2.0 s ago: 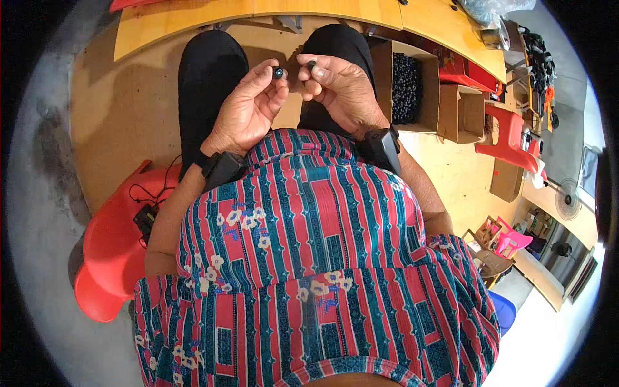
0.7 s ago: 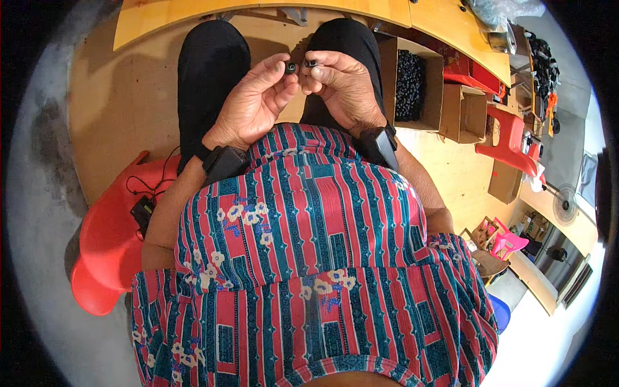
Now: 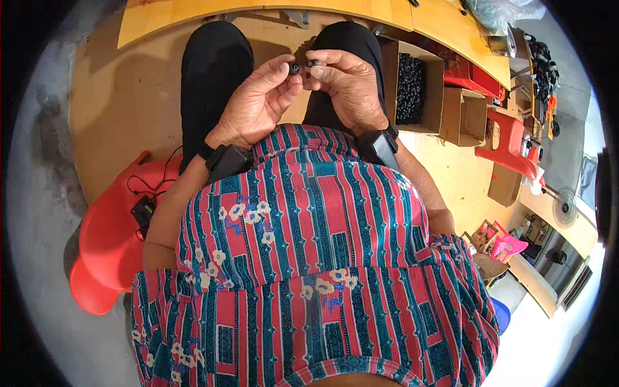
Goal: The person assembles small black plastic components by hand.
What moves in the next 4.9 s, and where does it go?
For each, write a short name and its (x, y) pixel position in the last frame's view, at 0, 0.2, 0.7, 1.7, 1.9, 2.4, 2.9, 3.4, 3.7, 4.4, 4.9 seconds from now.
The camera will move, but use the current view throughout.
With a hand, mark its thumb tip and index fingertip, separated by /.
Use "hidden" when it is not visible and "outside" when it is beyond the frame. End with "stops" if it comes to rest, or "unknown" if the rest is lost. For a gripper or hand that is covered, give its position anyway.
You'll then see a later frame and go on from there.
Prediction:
small black plastic insert: (312, 63) (312, 63) (304, 66) (302, 68) (300, 69) (297, 71) (294, 71) (296, 70) hidden hidden hidden
left hand: (278, 67)/(288, 61) (278, 67)/(287, 60) (278, 65)/(290, 61) (279, 67)/(291, 66) (280, 67)/(291, 67) (281, 69)/(288, 69) (280, 70)/(286, 70) (278, 70)/(285, 69) (277, 71)/(284, 70) (282, 73)/(291, 69) (288, 85)/(290, 71)
right hand: (314, 69)/(309, 56) (314, 69)/(307, 55) (309, 72)/(303, 60) (308, 71)/(301, 60) (307, 72)/(300, 62) (306, 75)/(296, 65) (301, 75)/(293, 66) (302, 72)/(294, 65) (304, 71)/(295, 64) (303, 70)/(296, 66) (304, 77)/(288, 66)

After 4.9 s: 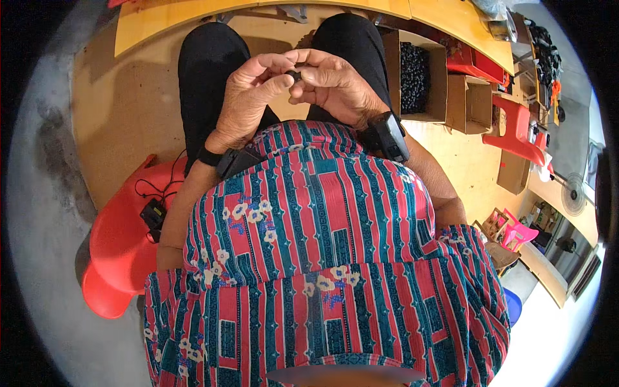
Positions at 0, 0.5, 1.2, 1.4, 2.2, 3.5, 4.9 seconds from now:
round black plastic housing: (293, 75) (289, 72) (290, 65) (289, 66) (292, 67) (281, 67) (282, 69)
left hand: (289, 80)/(289, 66) (289, 78)/(288, 62) (284, 70)/(291, 55) (276, 62)/(289, 52) (289, 76)/(288, 63) (281, 72)/(278, 64) (282, 73)/(280, 65)
right hand: (303, 72)/(287, 62) (302, 70)/(289, 46) (299, 77)/(298, 36) (298, 80)/(297, 36) (303, 62)/(291, 58) (294, 55)/(289, 59) (299, 59)/(291, 71)

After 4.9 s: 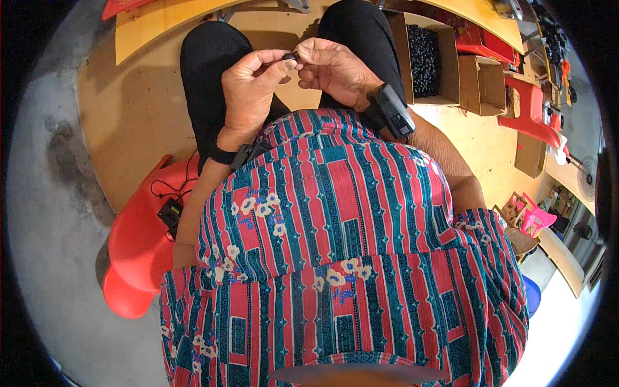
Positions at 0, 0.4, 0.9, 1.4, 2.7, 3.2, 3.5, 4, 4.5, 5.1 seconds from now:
right hand: (305, 47)/(298, 60) (304, 50)/(299, 52) (306, 54)/(293, 64) (300, 53)/(297, 54) (300, 52)/(296, 48) (298, 49)/(293, 49) (298, 51)/(295, 43) (297, 50)/(290, 49) (298, 49)/(293, 47) (299, 50)/(295, 47)

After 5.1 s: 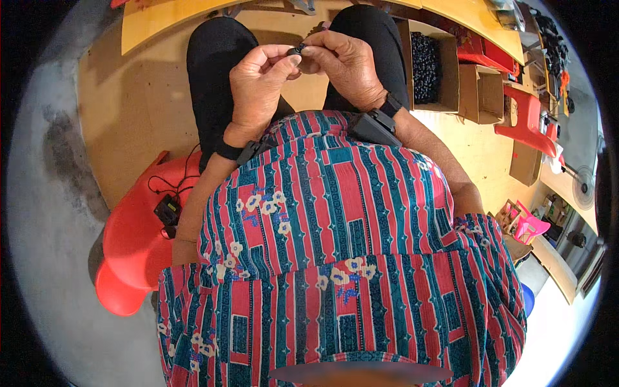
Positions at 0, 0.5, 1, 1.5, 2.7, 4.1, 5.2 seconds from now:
small black plastic insert: (300, 48) (305, 46) (304, 52) (310, 46) (312, 44) (306, 51) (306, 50)

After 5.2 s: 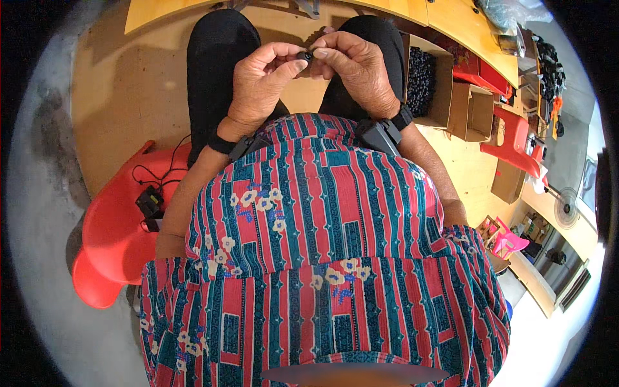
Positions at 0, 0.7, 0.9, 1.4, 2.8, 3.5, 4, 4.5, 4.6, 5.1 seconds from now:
right hand: (318, 52)/(313, 52) (307, 58)/(307, 56) (312, 56)/(308, 56) (317, 57)/(313, 59) (322, 49)/(321, 54) (318, 58)/(321, 54) (312, 61)/(316, 56) (307, 58)/(310, 60) (308, 56)/(308, 60) (318, 53)/(308, 56)

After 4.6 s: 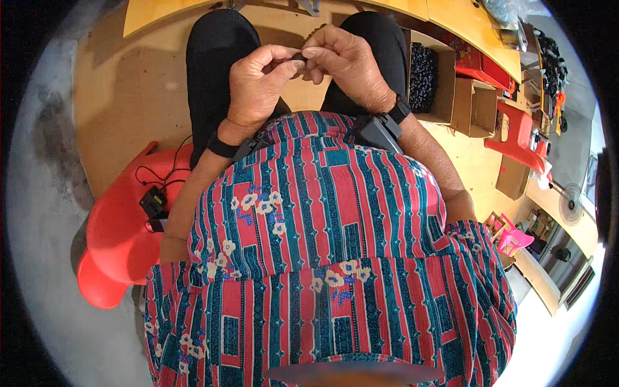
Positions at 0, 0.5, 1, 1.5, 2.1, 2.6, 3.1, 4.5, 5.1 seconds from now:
round black plastic housing: (299, 58) (299, 56) (302, 56) (306, 55) (304, 59) (304, 55) (309, 57) (312, 43) hidden
left hand: (296, 65)/(298, 57) (296, 63)/(295, 51) (299, 65)/(296, 51) (302, 65)/(305, 48) (319, 73)/(314, 46) (319, 63)/(316, 46) (293, 48)/(306, 39) (308, 51)/(317, 41) (293, 71)/(303, 65)
right hand: (307, 53)/(308, 57) (317, 50)/(307, 53) (319, 51)/(307, 44) (311, 59)/(309, 36) (311, 67)/(306, 40) (309, 63)/(304, 39) (310, 68)/(312, 27) (324, 44)/(319, 30) outside

